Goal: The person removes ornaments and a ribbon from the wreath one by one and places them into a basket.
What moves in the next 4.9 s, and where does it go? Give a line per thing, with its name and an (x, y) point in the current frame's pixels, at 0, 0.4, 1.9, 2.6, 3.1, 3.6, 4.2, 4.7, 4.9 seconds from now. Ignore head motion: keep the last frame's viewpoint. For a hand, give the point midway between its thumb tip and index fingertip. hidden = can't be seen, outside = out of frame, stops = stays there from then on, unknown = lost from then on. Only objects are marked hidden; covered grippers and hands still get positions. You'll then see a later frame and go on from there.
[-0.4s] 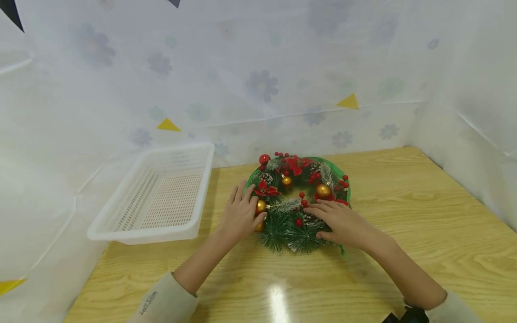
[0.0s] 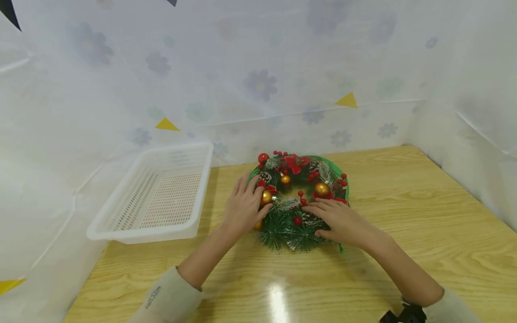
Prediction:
gold ball ornament: (265, 197) (274, 191) (251, 175) (194, 172) (183, 185) (187, 197) (189, 204) stops
left hand: (268, 198) (277, 193) (254, 176) (195, 174) (186, 185) (190, 198) (190, 189) (213, 176) (234, 183)

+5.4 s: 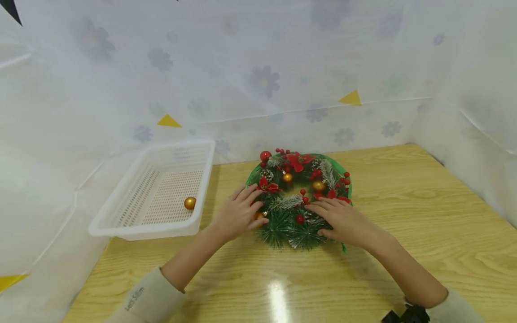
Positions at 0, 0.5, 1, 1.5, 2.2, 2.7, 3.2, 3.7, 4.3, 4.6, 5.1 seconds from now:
gold ball ornament: (258, 217) (258, 217) (263, 208) (271, 201) (268, 187) (235, 179) (196, 172) (182, 182) (181, 194) (183, 196) (187, 198)
left hand: (265, 212) (264, 219) (270, 210) (277, 201) (273, 188) (240, 178) (200, 173) (184, 183) (185, 195) stops

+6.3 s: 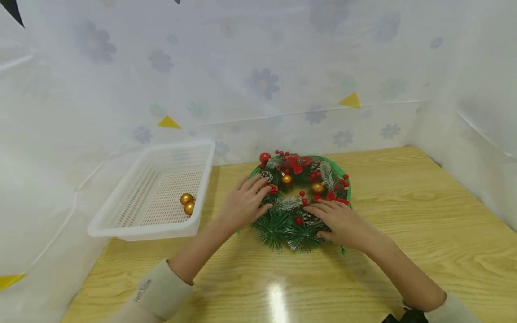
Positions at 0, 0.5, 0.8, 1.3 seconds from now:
left hand: (273, 196) (304, 220) (303, 223) (299, 222)
right hand: (314, 223) (313, 222) (317, 203) (333, 166)

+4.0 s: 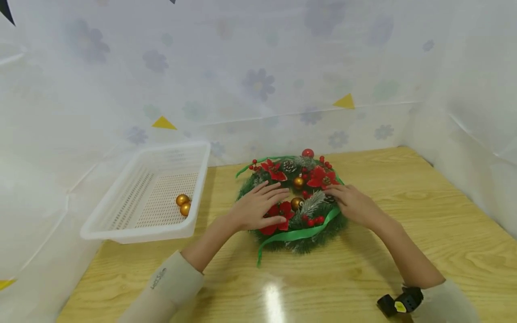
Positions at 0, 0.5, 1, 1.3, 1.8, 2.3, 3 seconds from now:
gold ball ornament: (296, 204) (296, 203) (295, 198) (295, 194) (297, 188) (301, 182) (283, 173)
left hand: (290, 207) (301, 203) (301, 199) (300, 195) (303, 189) (307, 184) (290, 175)

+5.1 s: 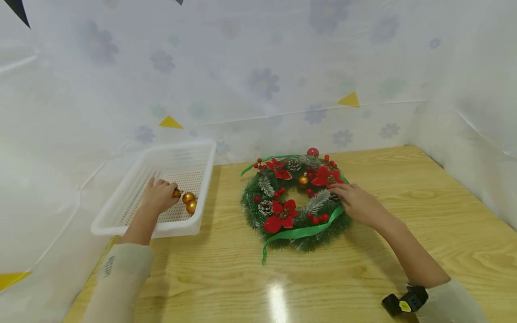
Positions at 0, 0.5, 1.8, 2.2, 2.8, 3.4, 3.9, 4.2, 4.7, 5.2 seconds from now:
gold ball ornament: (175, 193) (177, 201) (178, 207) stops
small gold ball ornament: (303, 180) (303, 180) (303, 180) (303, 180) (303, 180) (308, 184) (313, 189) (313, 190) (312, 190) (307, 195)
left hand: (179, 194) (181, 198) (266, 184) (309, 204) (324, 222) (298, 224) (279, 217) (293, 220) (310, 229) (283, 224)
right hand: (336, 194) (336, 194) (336, 194) (336, 194) (335, 195) (325, 209) (315, 214) (329, 196) (334, 201) (323, 214)

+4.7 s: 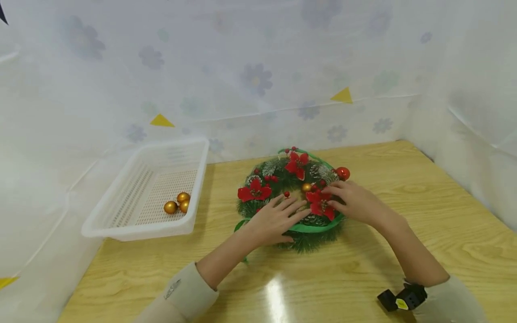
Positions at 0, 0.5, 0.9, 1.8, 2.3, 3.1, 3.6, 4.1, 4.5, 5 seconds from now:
small gold ball ornament: (306, 188) (301, 192) (297, 194) (296, 195) (296, 197) (296, 197) (296, 198) (297, 189) (301, 180) (303, 171)
left hand: (304, 227) (277, 222) (269, 216) (301, 230) (285, 225) (297, 192) (300, 197) (300, 191) (302, 181) (305, 175)
right hand: (328, 198) (317, 211) (308, 212) (320, 176) (328, 184) stops

